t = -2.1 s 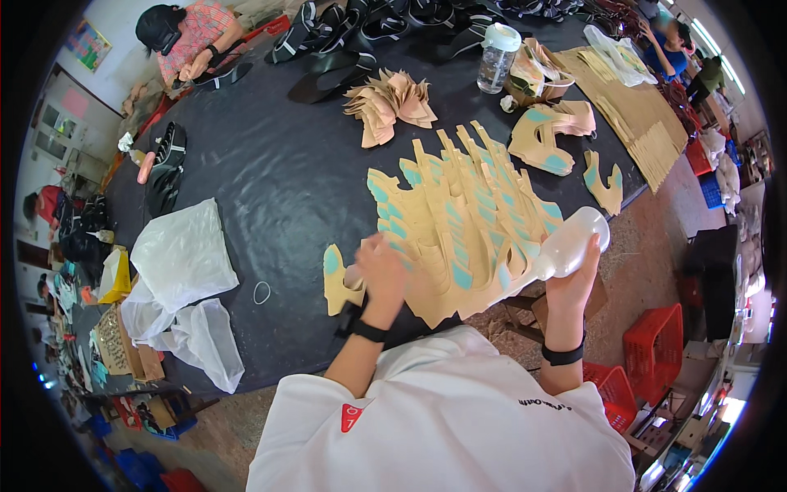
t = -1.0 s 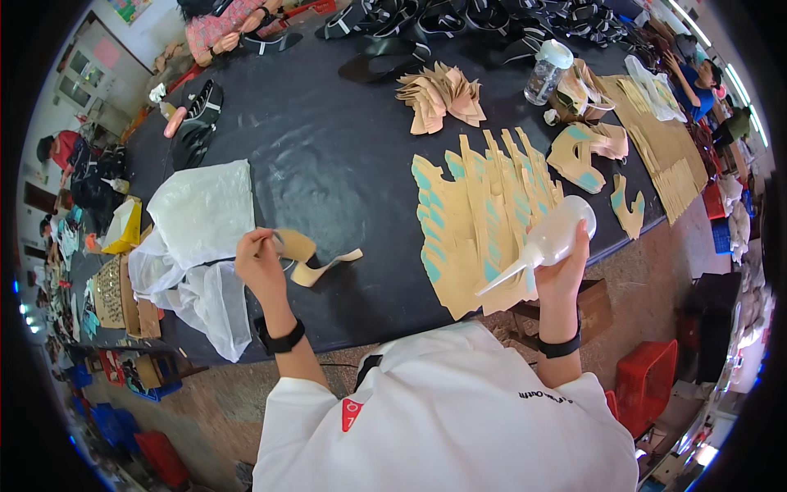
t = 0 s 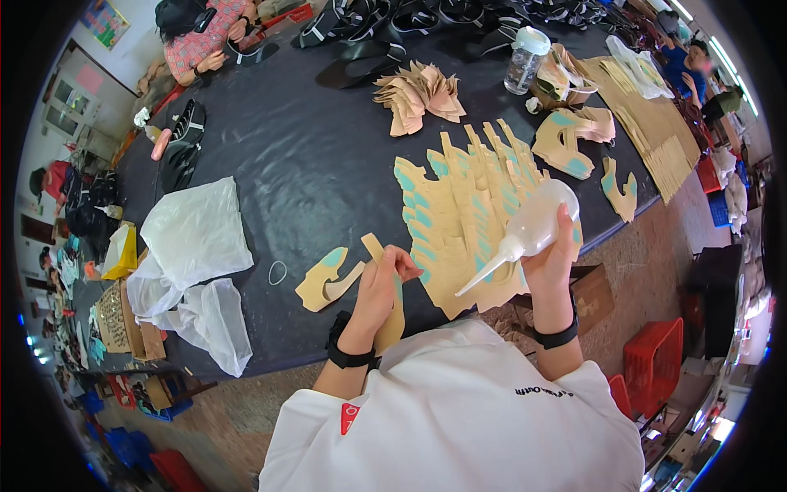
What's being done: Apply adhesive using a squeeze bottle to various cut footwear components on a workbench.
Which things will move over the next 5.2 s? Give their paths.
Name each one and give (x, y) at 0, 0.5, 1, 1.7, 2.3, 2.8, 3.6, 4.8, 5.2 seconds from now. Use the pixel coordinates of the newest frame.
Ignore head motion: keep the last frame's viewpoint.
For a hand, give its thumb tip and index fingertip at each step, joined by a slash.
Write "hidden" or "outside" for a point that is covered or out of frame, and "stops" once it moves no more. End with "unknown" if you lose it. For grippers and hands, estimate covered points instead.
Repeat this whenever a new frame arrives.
translucent glue squeeze bottle: (539, 220) (543, 208) (541, 201) (542, 208) (579, 223) (593, 239) (549, 221) (534, 230) (573, 242)
tan shoe upper piece with teal marks: (391, 307) (412, 279) (422, 287) (424, 289) (416, 286) (459, 278) hidden hidden hidden
tan shoe upper piece with teal marks: (321, 280) (321, 280) (321, 280) (321, 280) (321, 280) (321, 280) (385, 276) (411, 325) (396, 291)
left hand: (392, 248)/(404, 248) (402, 257)/(416, 264) (425, 273)/(429, 268) (425, 268)/(429, 265) (449, 258)/(448, 262) (451, 253)/(445, 242) (388, 265)/(397, 262) (427, 282)/(432, 279) (430, 264)/(427, 269)
right hand: (566, 206)/(546, 195) (572, 193)/(552, 182) (566, 189)/(556, 174) (565, 198)/(554, 181) (607, 215)/(587, 200) (618, 234)/(599, 218) (578, 212)/(559, 199) (556, 218)/(547, 201) (599, 234)/(581, 219)

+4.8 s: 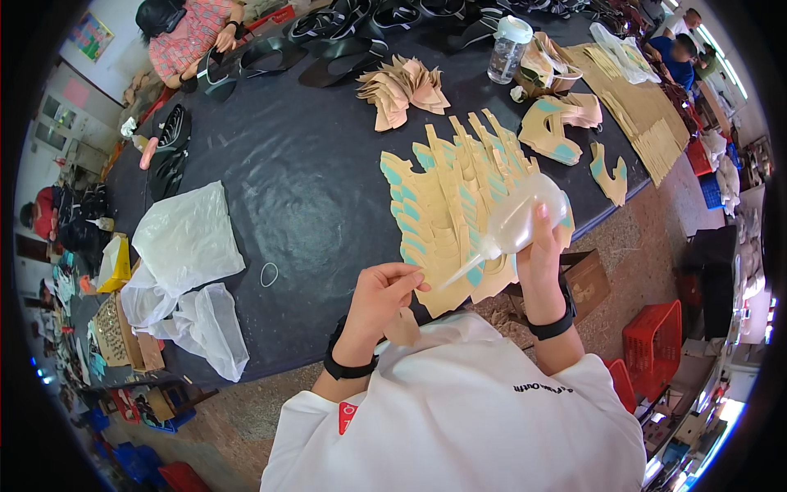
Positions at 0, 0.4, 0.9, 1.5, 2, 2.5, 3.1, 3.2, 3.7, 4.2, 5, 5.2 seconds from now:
translucent glue squeeze bottle: (524, 216) (565, 227) (591, 253) (588, 257) (578, 296) (586, 235) (535, 211) (526, 234) (568, 199) (643, 138) (668, 152) (670, 158)
tan shoe upper piece with teal marks: (403, 317) (387, 285) (468, 270) (463, 274) (464, 276) (466, 270) hidden hidden hidden hidden hidden hidden
left hand: (418, 273)/(424, 271) (421, 256)/(418, 262) (472, 246)/(465, 252) (464, 261)/(456, 251) (462, 261)/(455, 248) (449, 260)/(444, 263) (535, 278)/(527, 276) (537, 275)/(527, 269) (550, 272)/(554, 290) (626, 190)/(629, 202) (606, 115)/(595, 115) (604, 115)/(594, 113)
right hand: (545, 202)/(536, 187) (590, 218)/(572, 204) (616, 248)/(600, 234) (613, 251)/(596, 238) (602, 294)/(587, 281) (605, 227)/(587, 221) (544, 189)/(524, 205) (533, 212)/(513, 234) (576, 187)/(560, 196) (647, 134)/(639, 133) (672, 151)/(664, 147) (675, 156)/(666, 152)

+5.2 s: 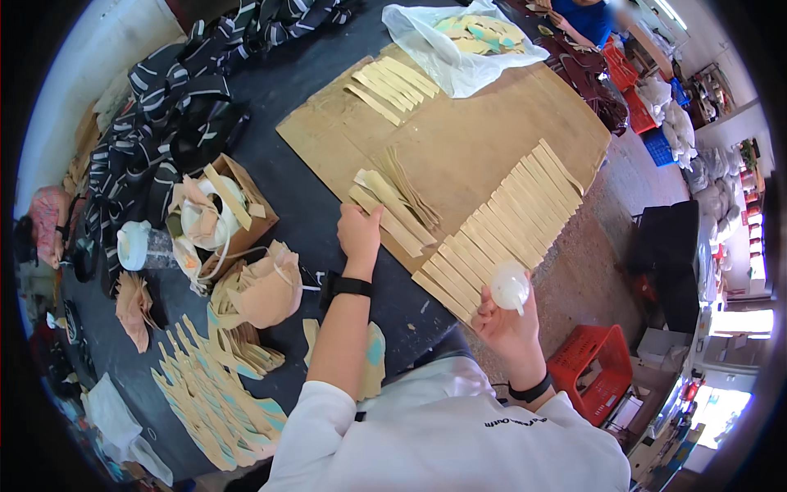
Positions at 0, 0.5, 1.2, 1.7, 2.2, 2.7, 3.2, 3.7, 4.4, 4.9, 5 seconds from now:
translucent glue squeeze bottle: (509, 287) (535, 223) (558, 200) (561, 209) (587, 160) (598, 127) (585, 128) (581, 127) (618, 99) (626, 109) (625, 106)
bunch of tan strips: (391, 214) (389, 213) (365, 223) (409, 283) (557, 245) (564, 151) (564, 153) (583, 158) stops
long tan strip: hidden hidden hidden hidden hidden hidden hidden (607, 177) (631, 154) (629, 164) (631, 163)
left hand: (380, 210)/(360, 214) (380, 196)/(371, 200) (363, 212)/(355, 210) (396, 255)/(401, 252) (547, 222)/(552, 223) (572, 151)/(562, 143) (567, 147)/(562, 150) (590, 181)/(600, 188) (617, 163)/(612, 162) (615, 173)/(611, 173) (617, 172)/(613, 171)
right hand: (529, 273)/(498, 279) (547, 204)/(524, 217) (568, 182)/(548, 194) (573, 192)/(554, 204) (594, 149)/(582, 157) (606, 114)/(592, 122) (591, 111)/(571, 127) (588, 110)/(567, 126) (630, 88)/(612, 81) (636, 98)/(616, 90) (636, 97)/(615, 90)

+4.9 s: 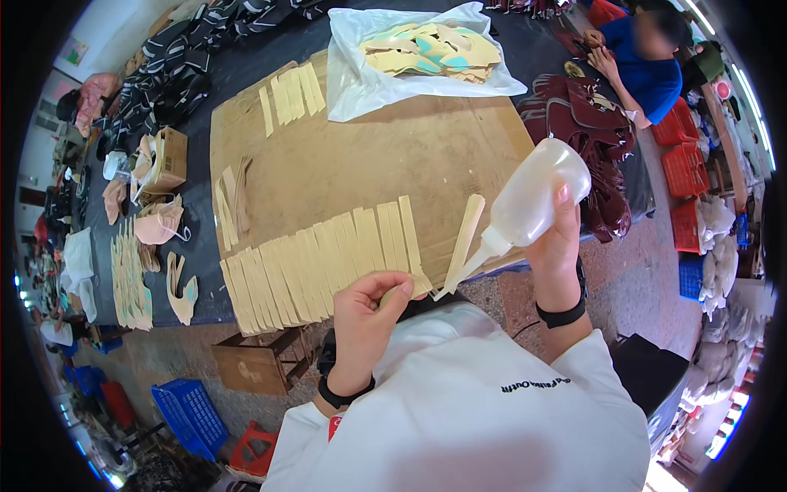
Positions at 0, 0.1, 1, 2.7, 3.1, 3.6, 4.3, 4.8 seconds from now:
translucent glue squeeze bottle: (537, 197) (542, 190) (565, 157) (537, 180) (533, 178) (546, 157) stops
bunch of tan strips: (464, 241) (464, 241) (464, 241) (516, 195) (516, 188) (528, 185) stops
long tan strip: (413, 289) (416, 289) (411, 215) (424, 231) stops
long tan strip: hidden hidden hidden hidden (490, 182) (472, 243) (509, 240) (507, 239)
left hand: (406, 286)/(409, 281) (410, 287)/(414, 281) (409, 213)/(406, 218) (491, 196)/(488, 197) (486, 195)/(487, 197) (454, 250)/(461, 254) (487, 244)/(486, 236) (485, 245)/(485, 238)
right hand: (562, 183)/(543, 158) (568, 181)/(547, 158) (587, 149)/(571, 143) (553, 164)/(518, 171) (551, 164)/(516, 170) (565, 145)/(540, 140) (567, 141)/(553, 129) (562, 145)/(549, 133)

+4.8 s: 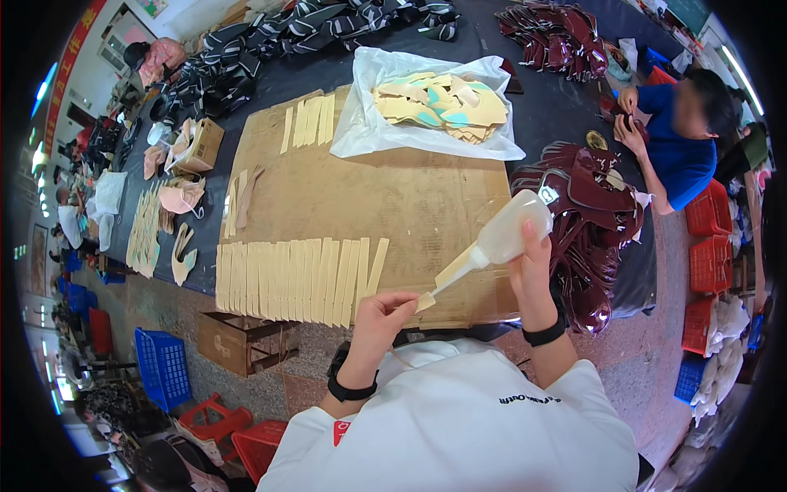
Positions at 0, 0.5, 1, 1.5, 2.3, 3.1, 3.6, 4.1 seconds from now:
translucent glue squeeze bottle: (512, 229) (520, 224) (533, 230) (587, 246) (525, 233) (526, 212) (527, 217) (526, 219)
long tan strip: (418, 304) (392, 298) (374, 259) (371, 276) stops
long tan strip: hidden hidden hidden hidden (457, 257) (437, 287) stops
left hand: (413, 303)/(419, 296) (389, 280)/(387, 279) (370, 254)/(367, 256) (415, 256)/(412, 252) (462, 258)/(468, 253) (434, 285)/(437, 281) stops
right hand: (526, 222)/(522, 207) (540, 220)/(532, 210) (552, 227)/(542, 217) (590, 243)/(572, 228) (548, 222)/(508, 220) (544, 202)/(538, 189) (542, 208)/(535, 193) (542, 209)/(534, 195)

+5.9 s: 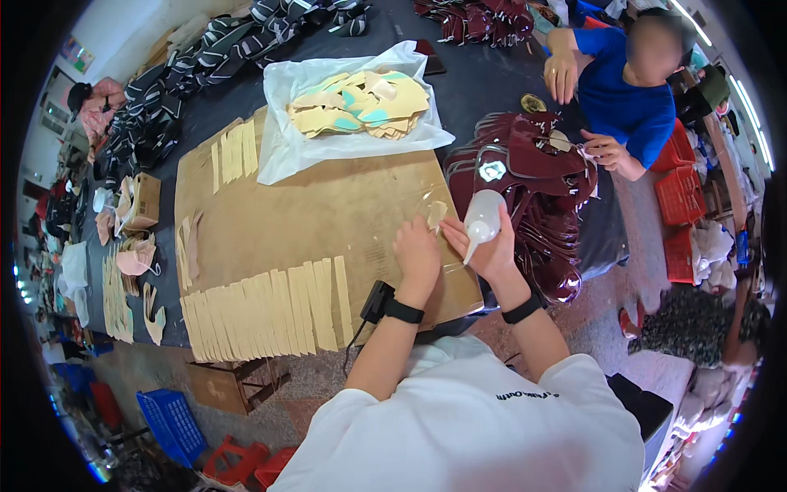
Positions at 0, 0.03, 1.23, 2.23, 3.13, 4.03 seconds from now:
translucent glue squeeze bottle: (483, 218) (480, 216) (471, 240) (473, 221) (446, 215) (439, 200)
long tan strip: hidden hidden (410, 232) (413, 229) (402, 232) (351, 330)
left hand: (432, 231)/(425, 229) (432, 231)/(426, 230) (427, 252)/(414, 233) (420, 235)/(408, 234) (403, 235)/(399, 236) (307, 317)/(321, 310)
right hand: (505, 204)/(463, 208) (502, 202)/(459, 207) (496, 220)/(455, 219) (493, 201)/(454, 216) (468, 198)/(429, 212) (457, 180)/(425, 194)

